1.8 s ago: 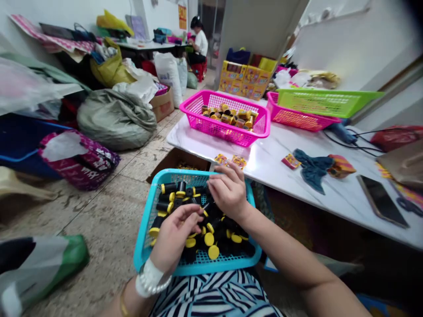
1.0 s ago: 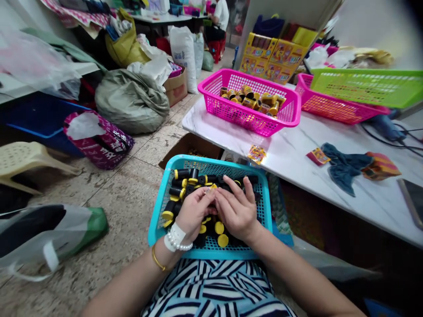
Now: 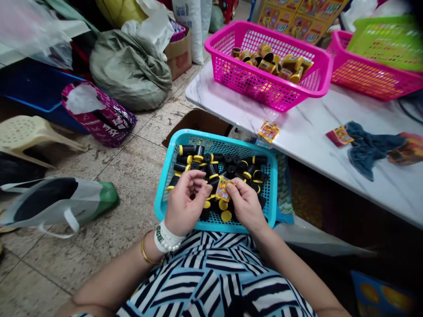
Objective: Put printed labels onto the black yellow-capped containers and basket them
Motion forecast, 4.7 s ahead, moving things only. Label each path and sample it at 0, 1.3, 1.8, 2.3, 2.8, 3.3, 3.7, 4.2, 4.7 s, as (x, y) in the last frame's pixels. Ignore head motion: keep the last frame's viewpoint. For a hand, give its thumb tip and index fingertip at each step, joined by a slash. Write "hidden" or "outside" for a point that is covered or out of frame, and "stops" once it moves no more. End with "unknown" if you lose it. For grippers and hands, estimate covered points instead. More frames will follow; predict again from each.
printed yellow label sleeve: (223, 188) (199, 184) (209, 181) (213, 182) (212, 184) (216, 178) (220, 179) (223, 177) (223, 181)
black yellow-capped container: hidden hidden (228, 184) (228, 185) (232, 183) (232, 180) (239, 184) (239, 179) (236, 188)
left hand: (211, 187)/(208, 178) (201, 184)/(200, 185) (213, 179)/(208, 183) (214, 176)/(212, 184) (213, 179)/(212, 183) (218, 174)/(216, 179) (220, 172)/(219, 178) (224, 173)/(221, 178) (223, 175)/(224, 181)
right hand: (226, 183)/(226, 195) (207, 177)/(211, 172) (231, 191)/(224, 173) (228, 190)/(219, 177) (229, 188)/(231, 178) (232, 186)/(229, 175) (236, 189)/(233, 175) (237, 183)/(232, 172) (235, 190)/(229, 177)

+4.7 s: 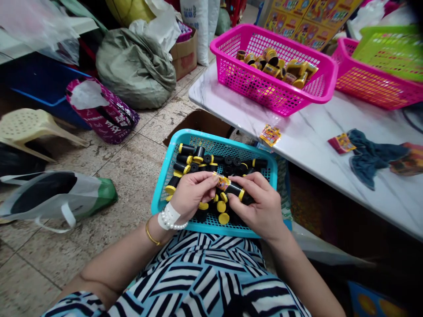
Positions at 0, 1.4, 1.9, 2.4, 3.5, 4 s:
printed yellow label sleeve: (223, 183) (227, 191) (229, 190) (229, 189) (227, 192) (231, 185)
left hand: (223, 177)/(223, 182) (236, 197)/(235, 186) (231, 199)/(233, 186) (231, 194)/(230, 185) (233, 180)/(226, 193) (241, 187)/(237, 186)
right hand: (234, 192)/(229, 179) (234, 200)/(238, 190) (234, 200)/(238, 190) (231, 200)/(236, 188) (231, 199)/(237, 182) (232, 197)/(237, 190)

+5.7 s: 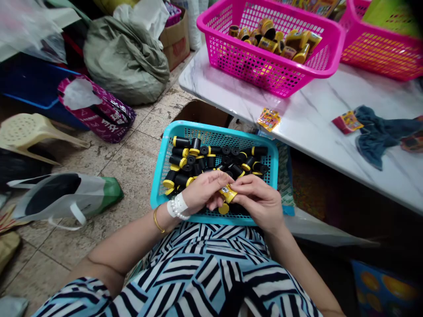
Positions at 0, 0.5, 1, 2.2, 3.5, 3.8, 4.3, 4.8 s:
left hand: (233, 175)/(231, 187) (233, 171)/(231, 188) (230, 172)/(225, 186) (239, 183)/(229, 199) (212, 176)/(218, 183) (219, 177)/(224, 185) (216, 179)/(222, 186) (219, 180)/(223, 188)
right hand: (233, 197)/(233, 188) (232, 196)/(232, 190) (234, 190)/(232, 186) (237, 200)/(236, 198) (264, 124)/(268, 112) (261, 131)/(266, 117) (282, 117)/(269, 118) (264, 130)/(263, 126)

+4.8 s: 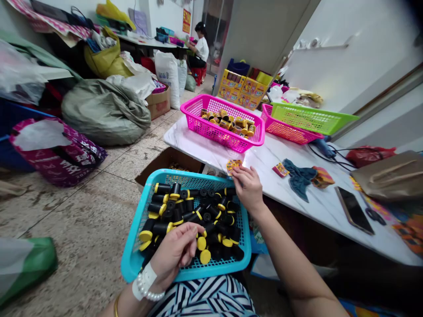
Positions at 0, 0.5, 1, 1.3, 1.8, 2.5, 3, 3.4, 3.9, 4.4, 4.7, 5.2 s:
printed yellow label sleeve: (233, 168) (229, 179) (206, 236) (208, 223) (203, 225) (161, 226) (189, 221) (202, 220) (201, 219) (201, 217) (201, 221) (202, 221)
black yellow-capped container: hidden hidden hidden hidden hidden hidden (206, 219) (217, 223) (217, 219) (218, 219) (215, 224) (214, 225)
left hand: (200, 225)/(204, 233) (203, 217)/(206, 225) (210, 226)/(202, 238) (197, 219)/(198, 226) (200, 231)/(202, 231) (161, 223)/(162, 230) (188, 219)/(187, 221) (202, 215)/(202, 219) (199, 214)/(199, 220) (197, 211)/(197, 216) (200, 212)/(200, 220) (200, 214)/(201, 221)
right hand: (232, 177)/(231, 173) (236, 188)/(232, 184) (212, 230)/(211, 231) (216, 220)/(214, 233) (208, 231)/(205, 236) (179, 201)/(174, 188) (214, 211)/(207, 218) (222, 228)/(221, 212) (219, 226)/(219, 213) (221, 223)/(220, 213) (217, 230)/(217, 217) (217, 230)/(213, 217)

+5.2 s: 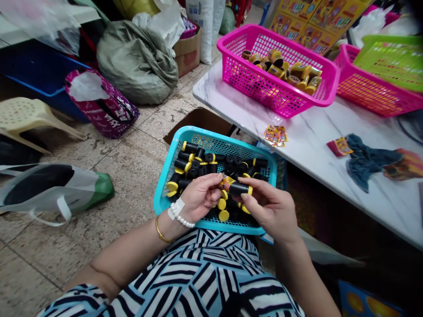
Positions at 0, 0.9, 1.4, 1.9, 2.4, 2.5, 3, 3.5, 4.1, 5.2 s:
printed yellow label sleeve: (227, 183) (228, 192) (288, 232) (330, 295) (292, 258) (285, 259) (296, 236) (266, 238) (260, 235) (268, 237)
black yellow-capped container: (240, 189) (241, 200) (292, 236) (338, 300) (296, 261) (289, 261) (300, 238) (270, 240) (263, 236) (272, 240)
left hand: (227, 176)/(225, 183) (235, 206)/(235, 178) (308, 241)/(288, 211) outside/(343, 271) (304, 267)/(285, 228) (301, 275)/(281, 235) (312, 260)/(302, 218) (287, 252)/(268, 224) (266, 241)/(255, 215) (278, 256)/(263, 225)
right hand: (242, 195)/(240, 182) (242, 215)/(253, 192) (280, 249)/(303, 239) outside (303, 285)/(321, 274) (299, 287)/(319, 285) (309, 261)/(304, 231) (278, 262)/(286, 245) (278, 259)/(281, 259) (273, 247)/(282, 236)

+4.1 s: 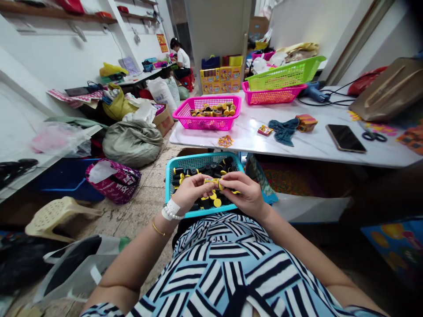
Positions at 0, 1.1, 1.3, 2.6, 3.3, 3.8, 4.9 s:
left hand: (216, 185)/(215, 181) (213, 182)/(217, 182) (216, 185)/(217, 186) (214, 174)/(221, 191) (221, 189)/(224, 182) stops

